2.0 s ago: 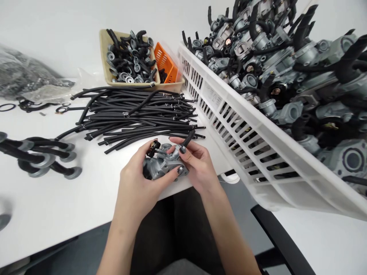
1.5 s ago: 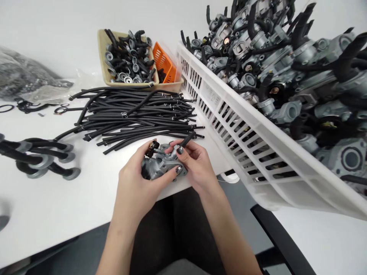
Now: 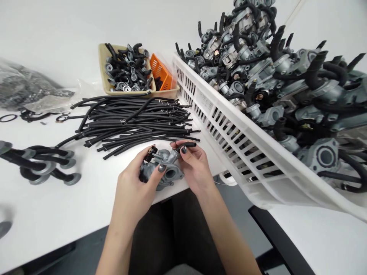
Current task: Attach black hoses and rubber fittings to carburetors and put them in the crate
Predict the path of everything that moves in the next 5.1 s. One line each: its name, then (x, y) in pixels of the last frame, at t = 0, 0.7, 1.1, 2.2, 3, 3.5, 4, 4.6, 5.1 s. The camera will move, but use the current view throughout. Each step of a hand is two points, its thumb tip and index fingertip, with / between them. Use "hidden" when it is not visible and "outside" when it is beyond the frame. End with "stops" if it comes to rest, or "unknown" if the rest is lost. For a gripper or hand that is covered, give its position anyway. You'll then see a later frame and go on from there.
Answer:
grey metal carburetor: (162, 167) (153, 164) (127, 164) (114, 170) (118, 165) (120, 166) (115, 166) (119, 169) (119, 167)
long black rubber hose: hidden hidden hidden (143, 68) (192, 156) (186, 160) (191, 154) (188, 154) (189, 151)
carburetor cap with curved rubber boot: (181, 147) (171, 138) (117, 128) (94, 144) (101, 137) (109, 139) (91, 140) (103, 141) (106, 140)
left hand: (162, 161)/(153, 147) (151, 155)/(143, 145) (88, 164)/(113, 144) (80, 167)/(109, 155) (126, 165)/(103, 152) (135, 165)/(106, 152) (126, 163)/(101, 155) (134, 166)/(103, 155) (135, 165)/(103, 155)
right hand: (180, 148)/(180, 145) (177, 148)/(178, 135) (168, 152)/(166, 143) (162, 84)/(155, 52) (167, 172)/(186, 178) (163, 175)/(184, 180) (161, 180)/(181, 186) (159, 180)/(180, 188) (158, 182)/(176, 191)

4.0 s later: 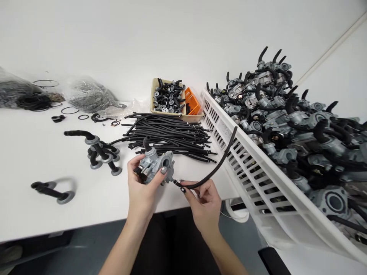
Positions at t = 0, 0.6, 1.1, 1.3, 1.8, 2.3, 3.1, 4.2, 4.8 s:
grey metal carburetor: (156, 167) (158, 170) (158, 169) (158, 168) (158, 169) (160, 170) (158, 170) (171, 185) (178, 196)
long black rubber hose: (213, 172) (211, 171) (211, 169) (204, 170) (207, 175) (214, 178) (217, 182) (186, 171) (168, 166)
carburetor cap with curved rubber boot: (147, 145) (153, 147) (155, 147) (151, 147) (150, 147) (157, 148) (152, 146) (174, 157) (185, 169)
left hand: (166, 167)/(147, 157) (169, 171)/(149, 157) (170, 170)/(149, 157) (168, 169)/(147, 157) (166, 169)/(146, 158) (170, 171)/(151, 157) (165, 169)/(150, 157) (170, 178)/(165, 160) (168, 179)/(179, 169)
right hand: (187, 187)/(201, 197) (186, 187)/(200, 199) (183, 188)/(196, 200) (185, 182)/(199, 188) (187, 173)/(189, 193) (179, 184)/(178, 198) (182, 183)/(189, 188) (183, 187)/(188, 175) (188, 211)/(187, 169)

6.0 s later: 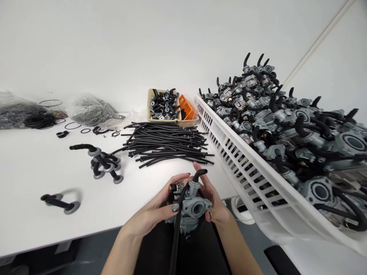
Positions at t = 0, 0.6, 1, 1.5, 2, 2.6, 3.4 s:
grey metal carburetor: (190, 206) (169, 177) (167, 176) (169, 176) (167, 176) (170, 177) (172, 201)
long black rubber hose: (181, 200) (172, 179) (171, 176) (173, 180) (171, 178) (171, 178) (185, 210)
carburetor cap with curved rubber boot: (197, 176) (173, 154) (169, 152) (173, 154) (169, 153) (172, 153) (176, 168)
left hand: (178, 205)/(188, 175) (175, 182)/(163, 157) (176, 179)/(160, 158) (179, 180)/(165, 163) (175, 176)/(162, 163) (173, 174)/(164, 158) (161, 170)/(175, 168)
right hand: (209, 218)/(191, 163) (200, 191)/(198, 184) (193, 195)/(183, 187) (196, 190)/(188, 191) (191, 185)/(188, 183) (185, 180)/(189, 160) (184, 170)/(178, 162)

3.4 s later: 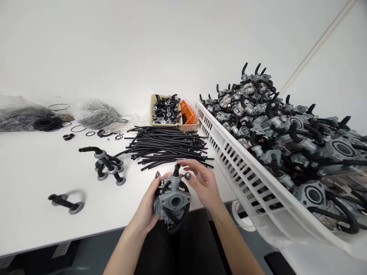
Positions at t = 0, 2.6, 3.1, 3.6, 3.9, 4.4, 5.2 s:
grey metal carburetor: (173, 203) (264, 88) hidden hidden hidden hidden hidden
black rubber elbow fitting with grey cap: hidden hidden hidden hidden hidden (176, 115) (166, 191)
right hand: (185, 173)/(178, 165) (267, 90)/(269, 76) outside (197, 187)/(194, 194) (196, 171)/(197, 183) (195, 172)/(197, 184) (197, 176)/(197, 187)

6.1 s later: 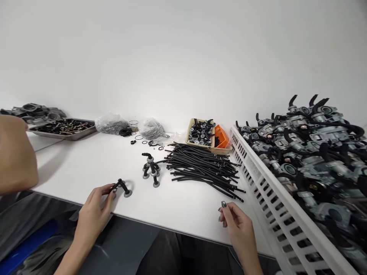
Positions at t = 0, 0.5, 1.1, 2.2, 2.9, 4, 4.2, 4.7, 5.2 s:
black rubber elbow fitting with grey cap: hidden hidden hidden (205, 136) (222, 139) (229, 197) (229, 197) (225, 198) (222, 201)
left hand: (114, 193)/(113, 188) (115, 194)/(114, 188) (96, 210)/(93, 201) (209, 139)/(205, 137) (221, 142)/(223, 141) (225, 201)/(228, 197) (227, 201)/(229, 196) (222, 203)/(225, 195) (199, 142)/(196, 139)
right hand: (223, 204)/(221, 218) (223, 203)/(221, 217) (223, 204)/(222, 219) (221, 200)/(221, 213) (222, 200)/(220, 212) (231, 198)/(229, 195) (231, 198)/(232, 194) (231, 198)/(231, 197) (226, 198)/(225, 199)

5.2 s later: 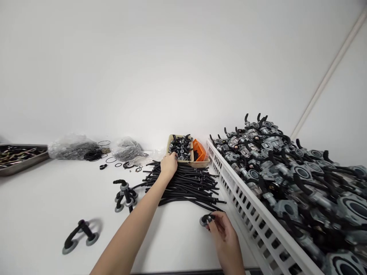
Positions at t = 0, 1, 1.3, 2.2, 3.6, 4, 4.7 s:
black rubber elbow fitting with grey cap: (206, 219) (206, 218) (206, 219) (217, 220) (208, 216) (208, 218) (193, 216)
small metal cap with black elbow: hidden (175, 147) (201, 178) (215, 208) (220, 213) (222, 214) (225, 215)
left hand: (179, 158)/(176, 155) (181, 151)/(180, 149) (200, 174)/(199, 175) (215, 220)/(216, 203) (213, 219)/(219, 212) (213, 233)/(214, 215) (189, 220)/(195, 216)
right hand: (210, 216)/(209, 216) (208, 215)/(208, 215) (207, 217)/(207, 216) (208, 219)/(209, 214) (213, 218)/(224, 202) (214, 218)/(224, 210) (217, 215)/(229, 213)

